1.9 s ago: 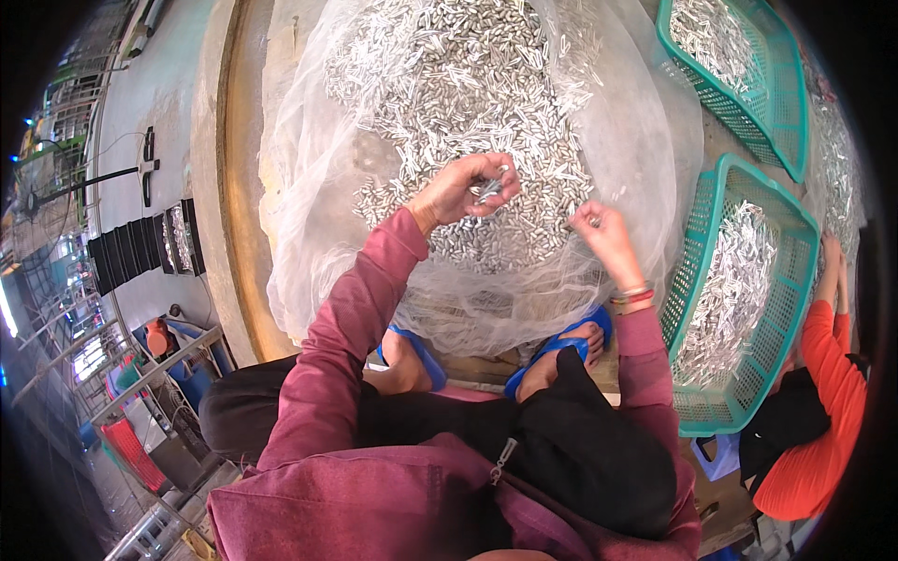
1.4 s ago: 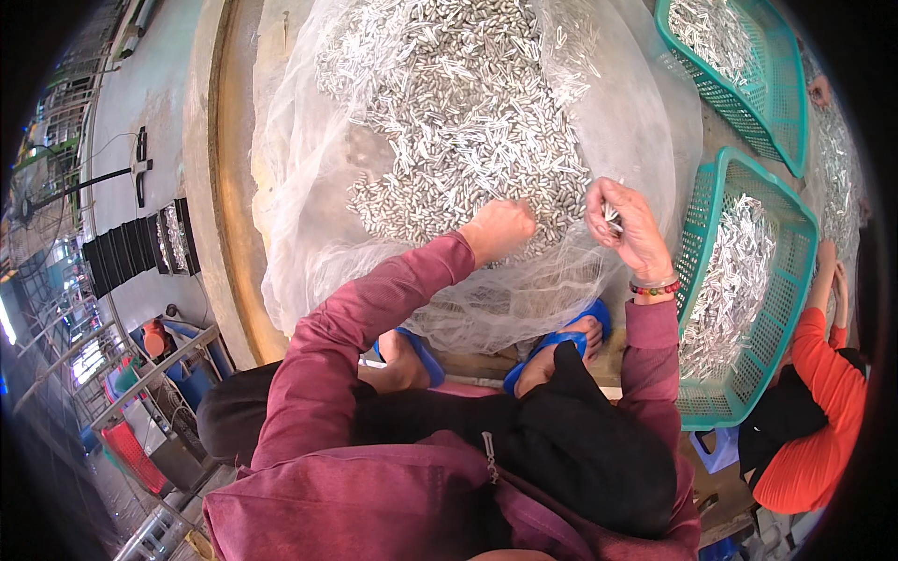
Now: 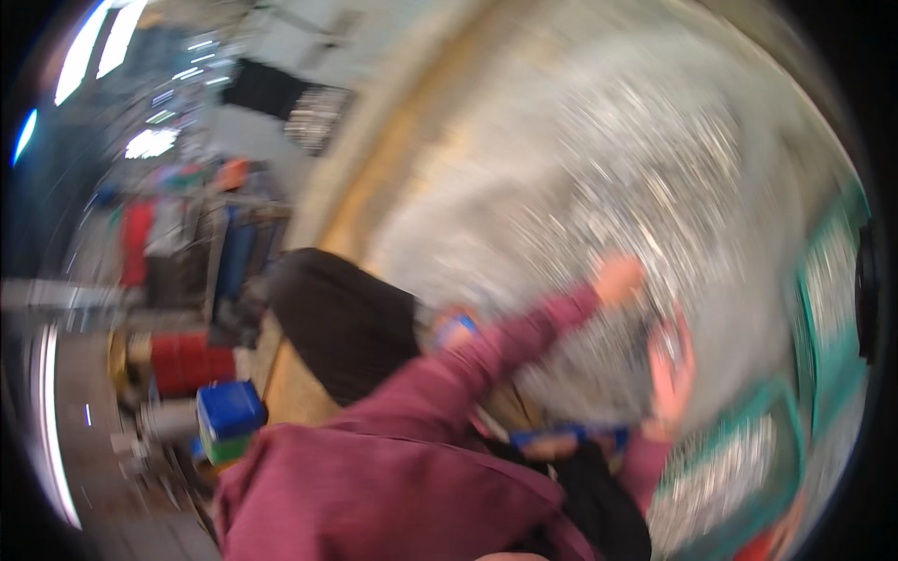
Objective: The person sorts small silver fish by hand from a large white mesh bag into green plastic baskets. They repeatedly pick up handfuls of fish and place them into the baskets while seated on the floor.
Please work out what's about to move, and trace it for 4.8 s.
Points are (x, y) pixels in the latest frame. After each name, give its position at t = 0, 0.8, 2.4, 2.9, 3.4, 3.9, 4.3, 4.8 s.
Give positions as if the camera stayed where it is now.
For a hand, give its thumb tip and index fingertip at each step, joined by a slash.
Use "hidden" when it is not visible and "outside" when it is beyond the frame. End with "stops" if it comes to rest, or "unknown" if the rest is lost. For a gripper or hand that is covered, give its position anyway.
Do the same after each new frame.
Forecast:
handful of small silver fish: hidden (606, 247) hidden (638, 281) hidden hidden hidden hidden
handful of small silver fish: (669, 345) (660, 355) (679, 361) (654, 349) (729, 393) hidden hidden hidden
left hand: (631, 293)/(627, 287) (615, 219)/(614, 252) (608, 282)/(606, 275) (635, 296)/(637, 288) (678, 281)/(688, 276) (624, 295)/(639, 284) (617, 294)/(626, 281) (616, 275)/(612, 268)
right hand: (678, 340)/(678, 314) (658, 335)/(656, 341) (686, 339)/(679, 336) (684, 332)/(661, 308) (745, 404)/(743, 383) (746, 459)/(764, 460) (650, 305)/(653, 295) (654, 325)/(649, 322)

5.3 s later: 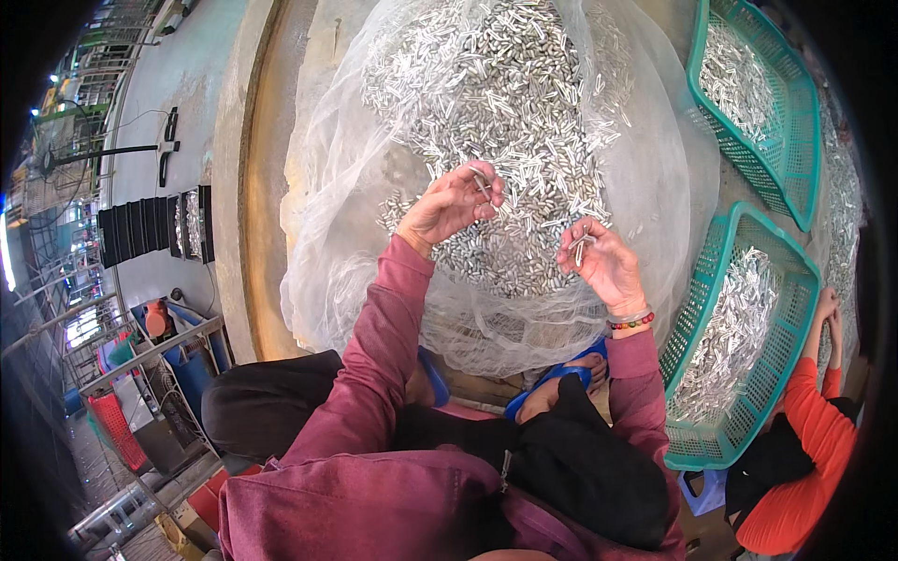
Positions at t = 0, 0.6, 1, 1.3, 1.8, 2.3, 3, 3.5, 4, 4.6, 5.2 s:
handful of small silver fish: (481, 187) (489, 197) (498, 200) (488, 195) (502, 190) (483, 187) (479, 182) (474, 189) (467, 198) (486, 199) (480, 199)
handful of small silver fish: (579, 247) (554, 214) (577, 229) (578, 231) (578, 235) (566, 217) (576, 232) (583, 244) (563, 237) (609, 231) (645, 271)
left hand: (484, 190)/(497, 176) (503, 210)/(497, 208) (488, 191)/(504, 193) (494, 168)/(500, 186) (518, 182)/(511, 191) (500, 175)/(508, 175) (494, 186)/(501, 186) (512, 232)/(496, 220) (472, 194)/(474, 192) (488, 210)/(485, 216) (507, 224)/(507, 211)
right hand: (592, 232)/(581, 234) (540, 215)/(548, 217) (562, 222)/(558, 216) (562, 219)/(565, 206) (557, 235)/(563, 221) (551, 218)/(551, 214) (542, 251)/(547, 249) (575, 234)/(571, 235) (548, 239)/(539, 234) (584, 220)/(585, 221) (664, 254)/(643, 245)

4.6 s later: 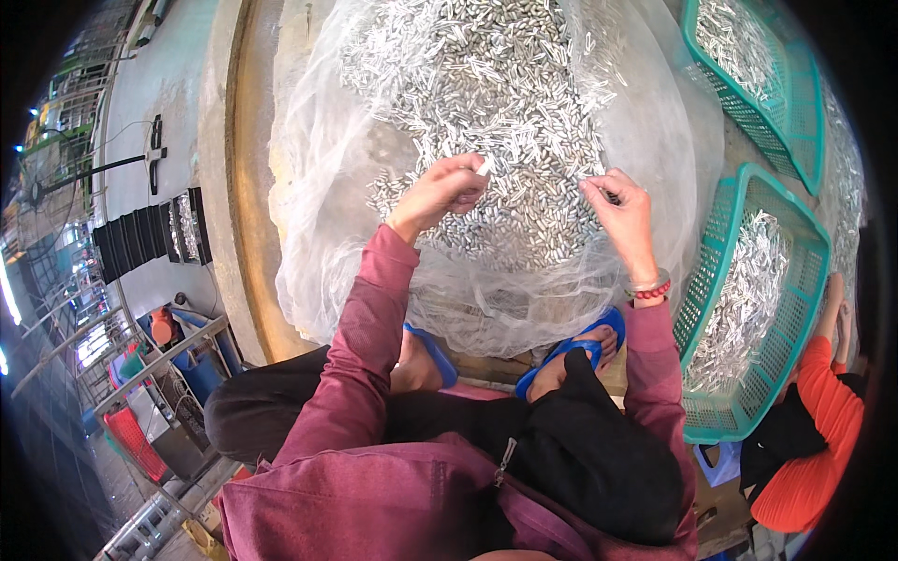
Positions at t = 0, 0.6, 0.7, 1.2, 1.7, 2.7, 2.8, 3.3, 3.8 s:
handful of small silver fish: (477, 171) (471, 171) (470, 171) (464, 171) (466, 170) (471, 166) (477, 169) (495, 181) (481, 161)
handful of small silver fish: (612, 196) (655, 240) (651, 239) hidden hidden hidden hidden (637, 210) hidden
left hand: (481, 183)/(478, 189) (503, 195)/(502, 182) (502, 186)/(497, 178) (480, 147)/(489, 161) (506, 187)/(505, 181) (468, 147)/(493, 153) (489, 155)/(504, 161) (496, 189)/(499, 179) (493, 154)/(511, 154)
right hand: (584, 186)/(585, 188) (674, 221)/(651, 211) (656, 204)/(633, 185) (560, 217)/(567, 218) (556, 221)/(558, 215) (545, 180)/(551, 175) (547, 182)/(552, 180) (644, 180)/(629, 198) (554, 198)/(563, 195)

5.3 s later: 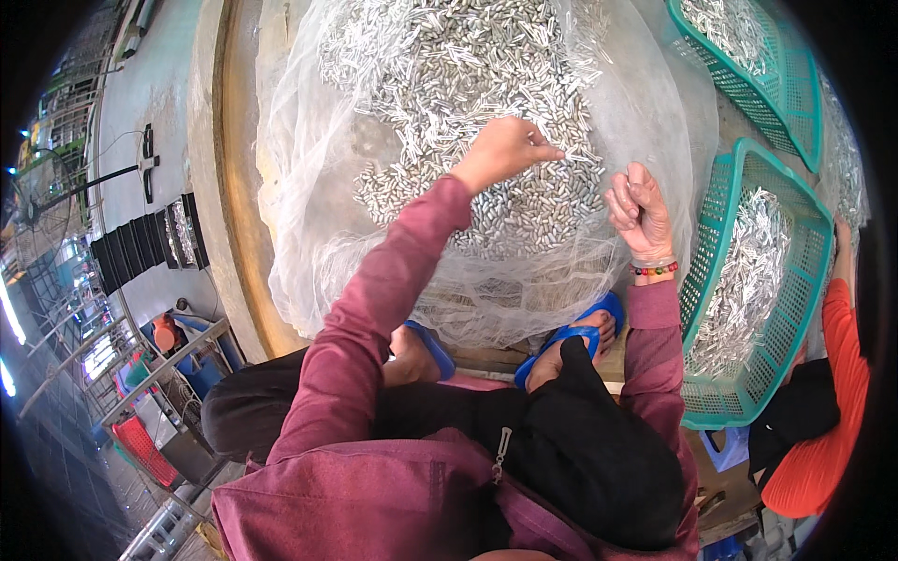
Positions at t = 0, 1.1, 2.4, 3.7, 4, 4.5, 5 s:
handful of small silver fish: hidden hidden (479, 142) (489, 122) (433, 131) (448, 130) (459, 129)
handful of small silver fish: (636, 213) (638, 202) (607, 190) hidden (551, 132) (618, 195) (604, 193)
left hand: (559, 159)/(543, 152) (545, 149)/(531, 143) (496, 121)/(500, 132) (499, 130)/(493, 128) (426, 108)/(447, 118) (499, 143)/(495, 134) (482, 134)/(486, 135)
right hand: (632, 178)/(636, 195) (636, 175)/(634, 182) (597, 167)/(596, 173) (571, 135)/(565, 131) (546, 130)/(549, 133) (616, 181)/(607, 187) (550, 165)/(554, 161)

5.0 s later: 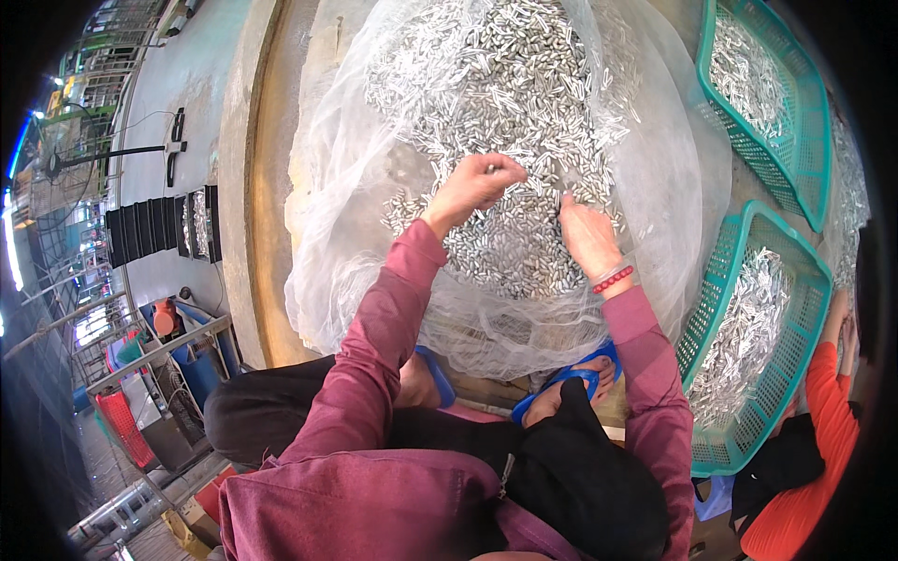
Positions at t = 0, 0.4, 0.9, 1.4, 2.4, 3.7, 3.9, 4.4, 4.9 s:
handful of small silver fish: (492, 170) (498, 168) (506, 165) (513, 163) hidden hidden hidden hidden hidden
handful of small silver fish: (620, 246) (611, 244) (616, 224) (594, 244) (754, 412) hidden hidden hidden hidden
left hand: (513, 178)/(516, 179) (528, 191)/(523, 191) (534, 190)/(540, 178) (531, 175)/(527, 175) (490, 201)/(484, 156) (509, 189)/(509, 178) (512, 190)/(519, 187) (527, 213)/(528, 196) (512, 193)/(521, 192)
right hand: (571, 214)/(575, 210) (598, 216)/(595, 215) (630, 187)/(603, 180) (600, 219)/(575, 196) (785, 418)/(779, 392) (578, 231)/(585, 215) (575, 218)/(581, 196) (572, 222)/(573, 208) (571, 225)/(568, 213)

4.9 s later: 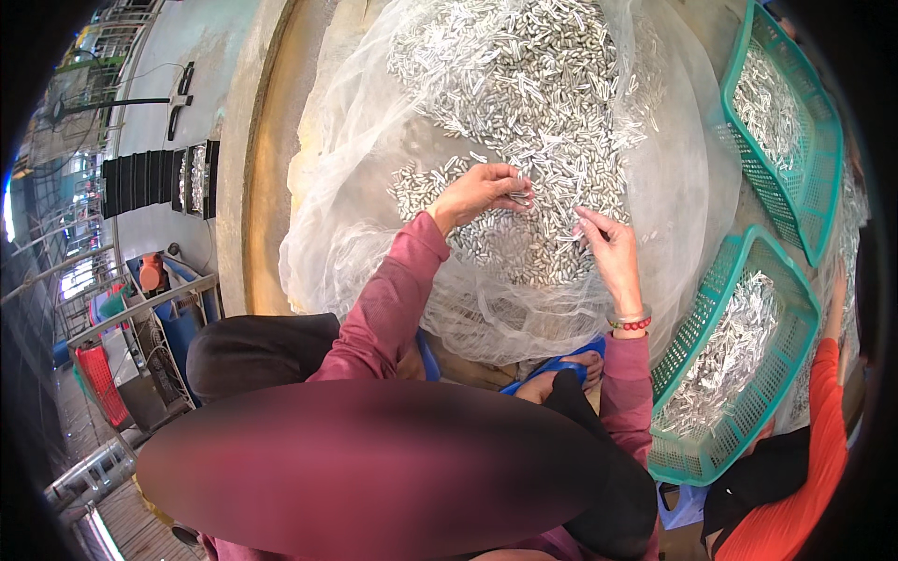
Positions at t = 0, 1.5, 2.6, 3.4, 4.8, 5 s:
handful of small silver fish: (521, 192) (537, 192) hidden (543, 200) (546, 177) (540, 180)
handful of small silver fish: hidden (622, 260) (618, 271) (640, 269) hidden (600, 246)
left hand: (525, 184)/(533, 184) (542, 190)/(551, 192) (567, 204)/(561, 192) (550, 212)/(550, 208) (566, 196)/(558, 189) (547, 187)/(550, 187)
right hand: (579, 223)/(577, 210) (624, 238)/(617, 233) (616, 256)/(604, 245) (639, 260)/(638, 256) (591, 252)/(591, 238) (594, 245)/(593, 241)

